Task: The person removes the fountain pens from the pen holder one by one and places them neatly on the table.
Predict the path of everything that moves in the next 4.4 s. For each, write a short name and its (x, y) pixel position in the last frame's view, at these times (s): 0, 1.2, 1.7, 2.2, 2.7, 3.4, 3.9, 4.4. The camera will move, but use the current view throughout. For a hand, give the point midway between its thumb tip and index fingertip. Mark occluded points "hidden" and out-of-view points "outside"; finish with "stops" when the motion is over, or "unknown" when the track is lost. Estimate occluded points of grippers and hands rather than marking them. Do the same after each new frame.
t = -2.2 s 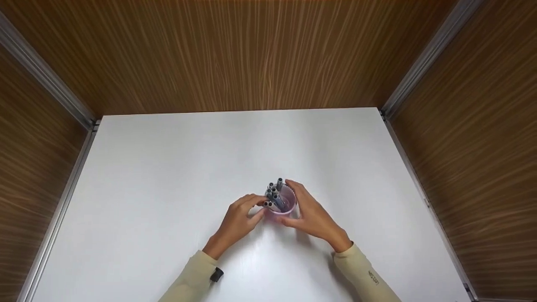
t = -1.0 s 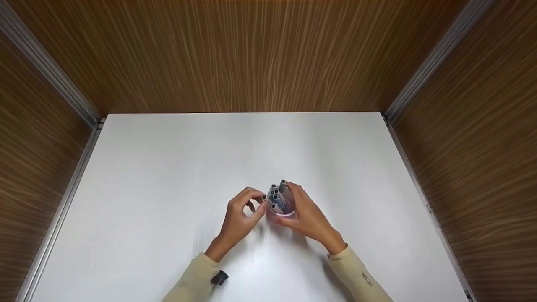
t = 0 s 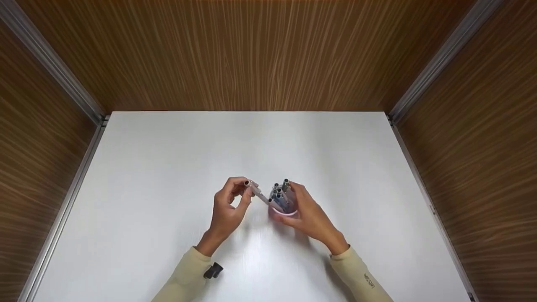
light silver fountain pen: (260, 195) (220, 189) (204, 195) (193, 196) (173, 203) (159, 210) (150, 212) (146, 213)
left hand: (255, 185) (227, 183) (215, 186) (198, 188) (182, 195) (168, 202) (157, 205) (152, 208)

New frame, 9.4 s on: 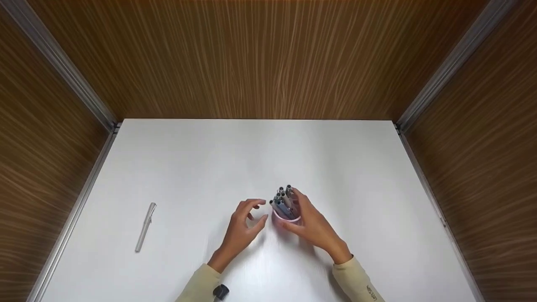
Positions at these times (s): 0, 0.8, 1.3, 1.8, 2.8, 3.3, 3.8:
silver-grey fountain pen: (278, 210) (278, 210) (278, 210) (277, 208) (273, 204) (269, 202) (255, 197)
left hand: (272, 207) (279, 204) (280, 203) (280, 202) (273, 192) (265, 186) (247, 182)

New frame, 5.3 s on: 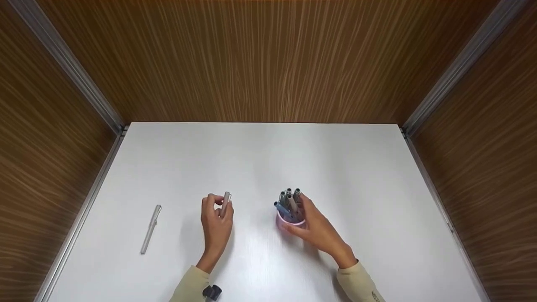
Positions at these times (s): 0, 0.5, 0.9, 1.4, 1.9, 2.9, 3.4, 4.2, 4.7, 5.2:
silver-grey fountain pen: (223, 211) (214, 212) (204, 215) (194, 217) (186, 218) (182, 218) (180, 219) (180, 229) stops
left hand: (233, 200) (225, 202) (215, 205) (206, 208) (197, 208) (189, 213) (186, 214) (189, 214) (201, 207) (225, 202)

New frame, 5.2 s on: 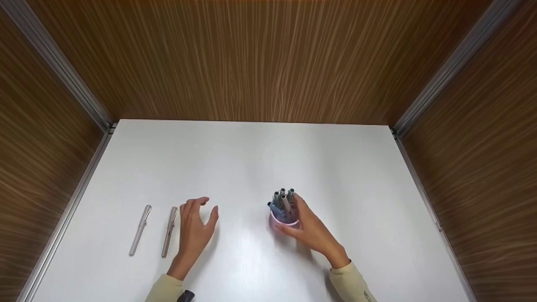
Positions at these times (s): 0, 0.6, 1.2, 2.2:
left hand: (217, 202) (246, 200) (266, 202) (279, 201)

